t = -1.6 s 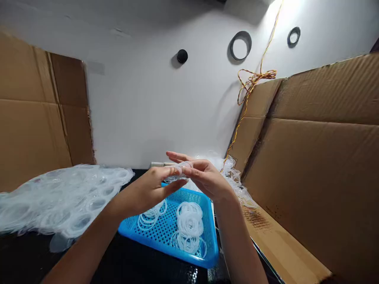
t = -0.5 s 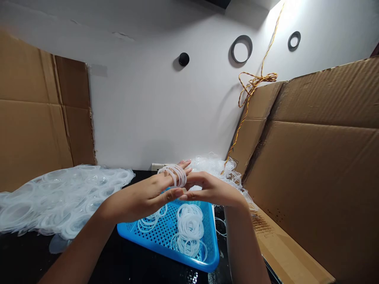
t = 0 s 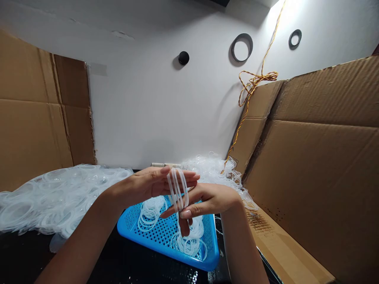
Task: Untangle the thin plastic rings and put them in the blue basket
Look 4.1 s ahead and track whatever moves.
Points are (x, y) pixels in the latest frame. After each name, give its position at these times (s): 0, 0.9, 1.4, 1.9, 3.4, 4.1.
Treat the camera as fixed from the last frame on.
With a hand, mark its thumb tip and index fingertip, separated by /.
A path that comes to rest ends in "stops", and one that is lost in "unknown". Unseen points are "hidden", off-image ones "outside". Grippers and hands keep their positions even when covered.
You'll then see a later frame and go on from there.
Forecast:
bunch of thin translucent plastic rings: (178, 189) (185, 184) (184, 182) (159, 191) (161, 201) hidden
bunch of thin translucent plastic rings: hidden hidden hidden hidden (197, 217) (189, 183)
left hand: (172, 166)/(196, 176) (185, 207)/(199, 211) (183, 197)/(203, 184) (168, 187)/(163, 193) (198, 227)/(196, 227) (193, 176)/(191, 184)
right hand: (184, 217)/(158, 221) (189, 198)/(174, 165) (193, 203)/(177, 165) (189, 183)/(179, 176) (198, 177)/(189, 170) (194, 188)/(183, 172)

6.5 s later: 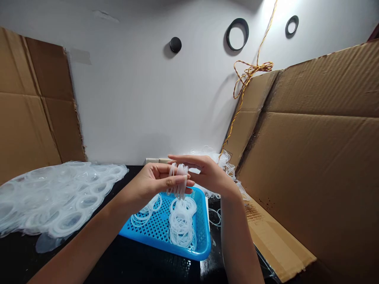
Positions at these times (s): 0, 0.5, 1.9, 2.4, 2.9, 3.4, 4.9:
bunch of thin translucent plastic rings: (179, 180) (178, 179) (179, 182) (182, 192) (187, 191) (188, 192) (180, 177)
left hand: (186, 177)/(190, 179) (184, 182)/(191, 173) (187, 190)/(193, 176) (192, 195)/(197, 189) (193, 191)/(196, 194) (192, 196)/(200, 197) (172, 172)/(198, 165)
right hand: (180, 172)/(166, 158) (186, 169)/(177, 169) (188, 172)/(179, 170) (175, 183)/(163, 173) (181, 172)/(173, 171) (183, 173)/(171, 172) (185, 185)/(181, 190)

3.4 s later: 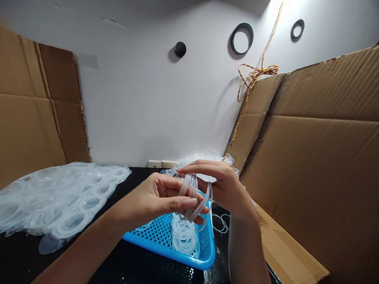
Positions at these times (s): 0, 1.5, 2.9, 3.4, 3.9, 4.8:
bunch of thin translucent plastic rings: (194, 197) (185, 181) (185, 183) (185, 185) (196, 201) (194, 202)
left hand: (198, 202)/(206, 202) (178, 176)/(204, 169) (187, 199)/(198, 162) (187, 190)/(205, 170) (206, 221)/(220, 225) (202, 225)/(222, 200)
right hand: (188, 177)/(175, 175) (189, 188)/(185, 194) (179, 199)/(179, 202) (185, 190)/(184, 198) (191, 187)/(177, 189) (190, 197)/(175, 199)

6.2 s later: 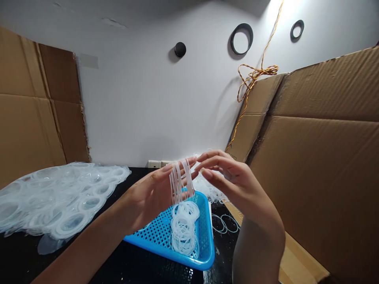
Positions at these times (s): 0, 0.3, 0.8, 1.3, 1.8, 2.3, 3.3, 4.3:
left hand: (169, 160)/(198, 157) (169, 158)/(200, 154) (171, 156)/(202, 155) (164, 154)/(201, 153) (170, 161)/(201, 162) (187, 196)/(212, 175) (194, 213)/(222, 185) (191, 202)/(222, 177)
right hand: (198, 170)/(193, 171) (184, 180)/(180, 180) (183, 186)/(184, 188) (185, 183)/(183, 187) (191, 177)/(185, 175) (207, 174)/(199, 176) (195, 192)/(184, 199) (192, 199)/(191, 198)

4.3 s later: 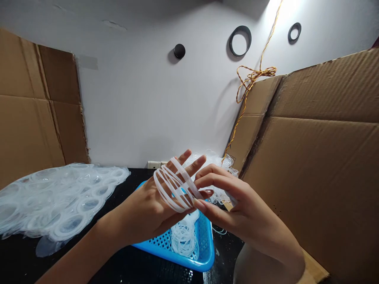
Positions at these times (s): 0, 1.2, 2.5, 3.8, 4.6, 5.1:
bunch of thin translucent plastic rings: (176, 187) (173, 180) (186, 184) (165, 169) (166, 169) (168, 170)
left hand: (190, 203)/(221, 178) (189, 198)/(213, 171) (189, 176)/(210, 169) (152, 142)/(179, 142) (157, 146)/(182, 146) (164, 150)/(186, 149)
right hand: (191, 200)/(191, 199) (191, 200)/(186, 197) (199, 170)/(201, 178) (206, 150)/(198, 156) (168, 184)/(168, 183) (164, 179)/(169, 184)

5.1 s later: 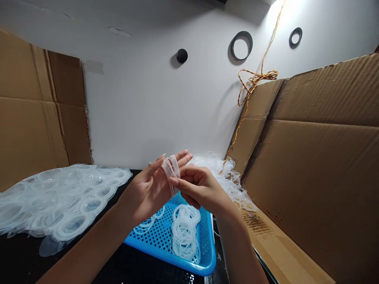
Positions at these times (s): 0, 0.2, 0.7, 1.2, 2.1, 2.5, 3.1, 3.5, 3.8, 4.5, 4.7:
bunch of thin translucent plastic rings: (171, 172) (172, 173) (173, 173) (173, 174) (172, 173) (172, 173) (172, 170) (169, 175) (167, 180) (161, 176) (161, 174)
left hand: (167, 152)/(188, 152) (167, 154)/(189, 152) (171, 159)/(188, 152) (172, 159)/(190, 153) (167, 157)/(184, 148) (167, 158)/(186, 149) (180, 171)/(193, 159) (191, 192)/(198, 160) (196, 197)/(196, 154) (197, 197)/(189, 150) (195, 195)/(187, 150)
right hand: (167, 182)/(171, 187) (168, 182)/(171, 186) (169, 182)/(173, 186) (168, 184)/(174, 186) (171, 187)/(166, 186) (171, 181)/(172, 186) (175, 186)/(181, 191) (169, 183)/(171, 184) (177, 181)/(173, 179) (168, 181)/(166, 173) (170, 179)/(164, 175)

